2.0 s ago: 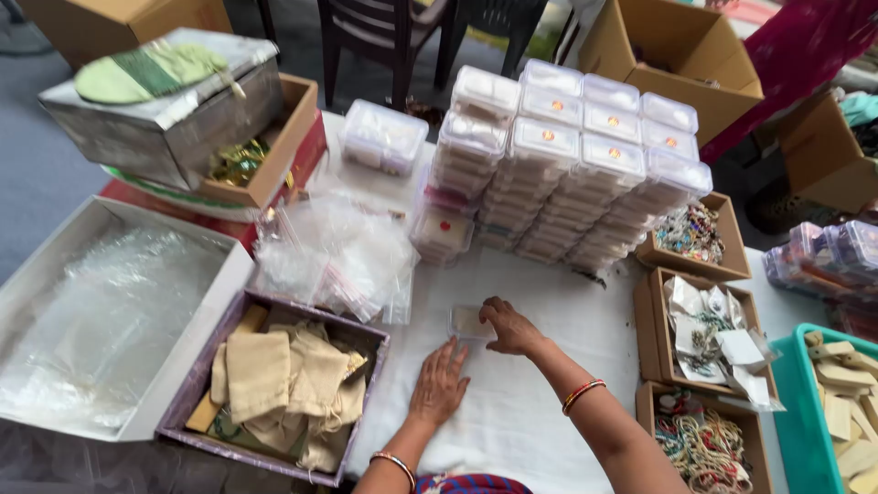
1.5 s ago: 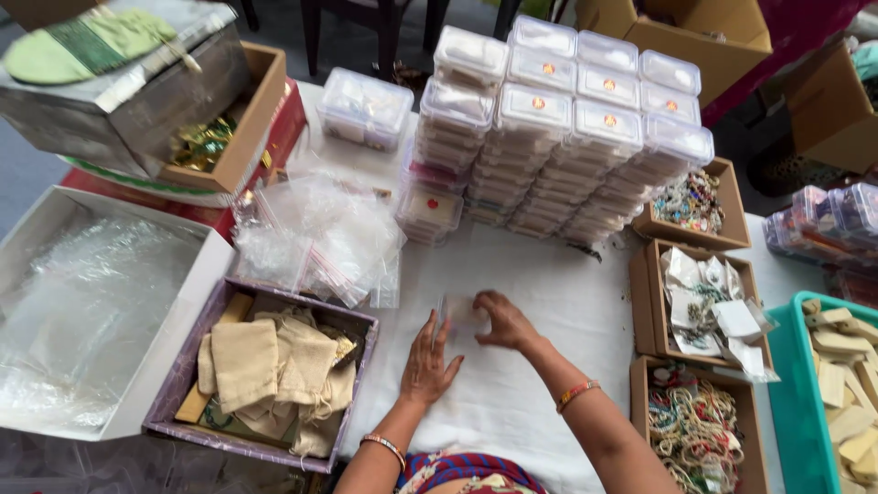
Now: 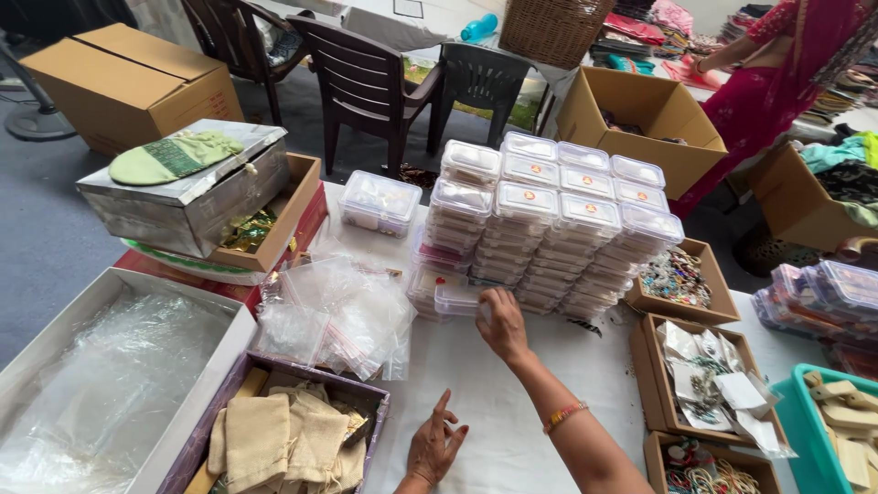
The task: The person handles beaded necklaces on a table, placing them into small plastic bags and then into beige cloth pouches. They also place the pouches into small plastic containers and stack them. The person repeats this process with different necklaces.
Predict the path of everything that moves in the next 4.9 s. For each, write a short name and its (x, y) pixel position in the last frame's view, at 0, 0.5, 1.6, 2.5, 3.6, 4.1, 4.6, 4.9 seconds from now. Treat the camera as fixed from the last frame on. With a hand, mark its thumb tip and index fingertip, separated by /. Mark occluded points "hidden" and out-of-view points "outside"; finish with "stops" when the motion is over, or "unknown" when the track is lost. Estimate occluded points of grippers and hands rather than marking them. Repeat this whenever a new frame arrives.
small clear plastic container with lid: (460, 299) (441, 278) stops
thin gold beaded necklace: hidden hidden hidden (720, 489) (752, 459) (581, 432) (530, 400) (503, 409)
left hand: (467, 425)/(445, 388) (470, 424)/(455, 395) (461, 434)/(451, 401) (461, 443)/(452, 414) (456, 445)/(446, 418) (469, 449)/(431, 398) (458, 443)/(454, 419) (437, 418)/(432, 401)
right hand: (479, 315)/(483, 299) (443, 308)/(458, 274) (687, 424)/(727, 428) outside (790, 441)/(785, 438) (666, 401)/(658, 392) (578, 445)/(593, 425) (569, 434)/(584, 410)

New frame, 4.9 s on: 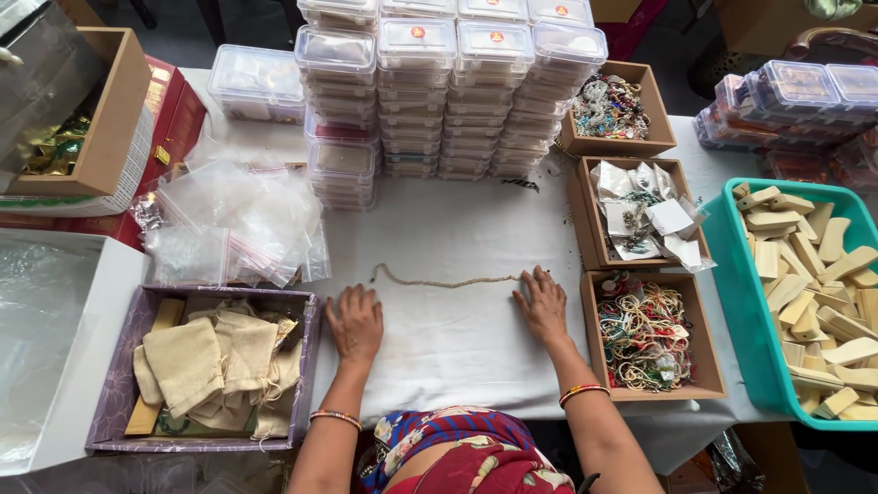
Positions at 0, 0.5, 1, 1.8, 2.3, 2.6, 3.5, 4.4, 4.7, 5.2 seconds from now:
thin gold beaded necklace: (447, 284) (455, 272) (464, 283) (450, 288) (447, 288) (453, 286) (447, 282) (447, 264) (449, 263) (460, 271)
left hand: (383, 305)/(375, 290) (398, 299)/(376, 268) (368, 303)/(366, 294) (382, 303)/(359, 283) (404, 295)/(379, 265) (405, 297)/(379, 265) (399, 299)/(379, 269) (398, 282)/(371, 255) (397, 286)/(371, 257) (390, 304)/(369, 271)
right hand: (514, 294)/(526, 270) (521, 290)/(538, 262) (395, 322)/(397, 281) (512, 276)/(532, 251) (445, 299)/(450, 265) (519, 277)/(533, 249) (495, 275)/(513, 244) (508, 277)/(525, 249) (506, 273)/(527, 246) (393, 290)/(400, 250)

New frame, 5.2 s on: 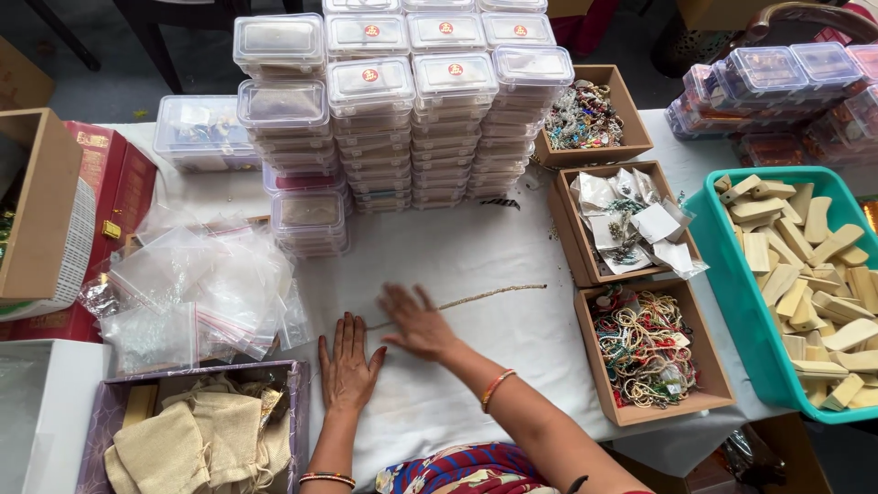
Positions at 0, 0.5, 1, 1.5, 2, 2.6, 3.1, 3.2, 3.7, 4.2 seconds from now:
thin gold beaded necklace: (453, 303) (445, 303) (454, 306) (437, 310) (486, 312) (493, 331) (452, 324) (444, 335) (450, 324) (449, 334)
left hand: (384, 348)/(357, 316) (381, 346)/(355, 314) (379, 348)/(352, 315) (367, 345)/(353, 320) (425, 327)/(421, 325) (427, 309)/(433, 311) (441, 316)/(448, 319) (431, 310)/(438, 306) (436, 314)/(449, 323) (438, 333)/(441, 334)
right hand: (385, 333)/(387, 289) (477, 305)/(483, 270) (404, 339)/(406, 296) (490, 309)/(509, 274) (422, 358)/(413, 307) (448, 359)/(453, 354) (455, 325)/(447, 336) (446, 344)/(440, 353) (452, 316)/(450, 325) (455, 332)/(455, 326)

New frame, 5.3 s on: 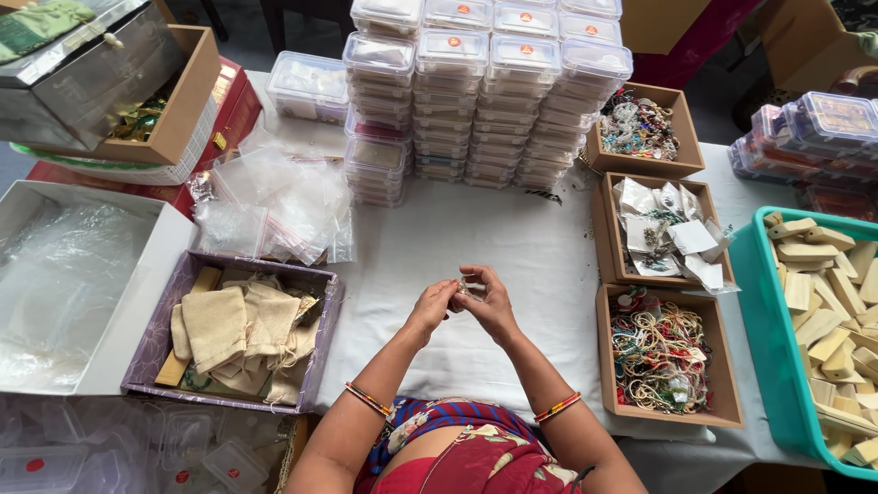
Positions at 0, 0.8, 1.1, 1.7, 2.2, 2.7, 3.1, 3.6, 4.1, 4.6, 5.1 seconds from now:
thin gold beaded necklace: (461, 287) (458, 312) (466, 308) (481, 305) (476, 324) (473, 333) (480, 328) (473, 303) (465, 277) (458, 250) (457, 268)
small clear plastic bag: hidden hidden hidden (433, 284) (447, 309) (456, 317) (465, 325) (459, 322) (448, 317) (454, 270) (449, 284)
left hand: (454, 281)/(462, 298) (450, 324)/(453, 318) (373, 270)/(388, 252) (419, 268)/(391, 238) (439, 305)/(449, 296) (463, 309)/(462, 291) (462, 354)/(477, 285) (465, 341)/(466, 272) (453, 335)/(455, 279) (419, 276)/(427, 273) (427, 317)/(422, 283)
right hand: (456, 293)/(462, 278) (460, 297)/(450, 295) (475, 296)/(467, 289) (489, 293)/(480, 286) (483, 305)/(475, 304) (470, 312)/(465, 315) (474, 312)/(469, 315) (507, 280)/(481, 283) (456, 303)/(456, 289) (469, 293)/(476, 286) (465, 317)/(455, 301)

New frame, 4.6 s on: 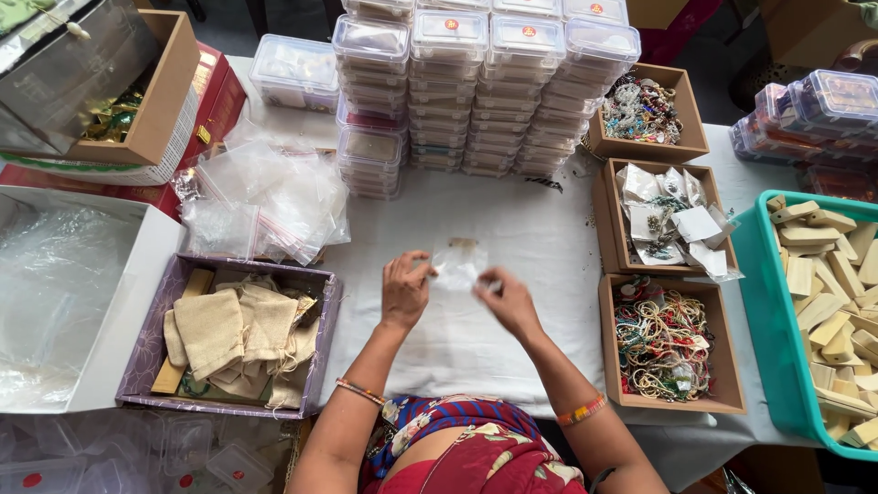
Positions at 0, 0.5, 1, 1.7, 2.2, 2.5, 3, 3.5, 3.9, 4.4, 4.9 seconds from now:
thin gold beaded necklace: (462, 244) (461, 262) (467, 290) (471, 291) (471, 291) (471, 291) (463, 286) (459, 293) hidden hidden hidden
small clear plastic bag: (458, 265) (452, 279) (462, 290) (467, 291) (467, 291) (467, 291) (461, 288) (460, 303) (470, 307) (485, 306) (462, 311)
beige cloth drawstring pouch: hidden hidden hidden hidden hidden hidden hidden (273, 358) (399, 264) (440, 270) (437, 271)
left hand: (423, 273)/(432, 270) (432, 313)/(426, 279) (437, 314)/(429, 280) (431, 324)/(444, 296) (458, 398)/(464, 364) (447, 366)/(443, 361) (308, 318)/(287, 296) (275, 356)/(265, 345) (415, 287)/(409, 273) (436, 301)/(433, 290) (435, 299)/(437, 292)
right hand: (475, 289)/(481, 280) (471, 312)/(461, 297) (483, 292)/(491, 282) (432, 380)/(415, 351) (489, 318)/(498, 286) (495, 366)/(503, 334) (467, 299)/(487, 265) (458, 310)/(477, 280) (468, 305)/(469, 291) (487, 301)/(488, 290) (462, 305)/(470, 299)

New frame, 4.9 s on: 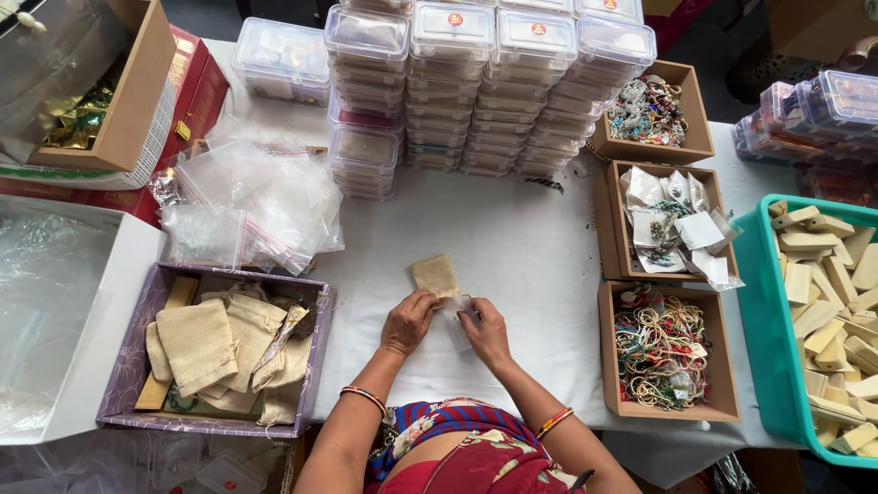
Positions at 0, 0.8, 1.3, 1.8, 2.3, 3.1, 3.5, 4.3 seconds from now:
right hand: (460, 313)/(468, 307) (444, 305)/(449, 303) (447, 300)/(445, 295) (449, 304)/(444, 300) (441, 341)/(449, 309) (453, 305)/(449, 298) (456, 302)/(459, 295) (450, 315)/(452, 294)

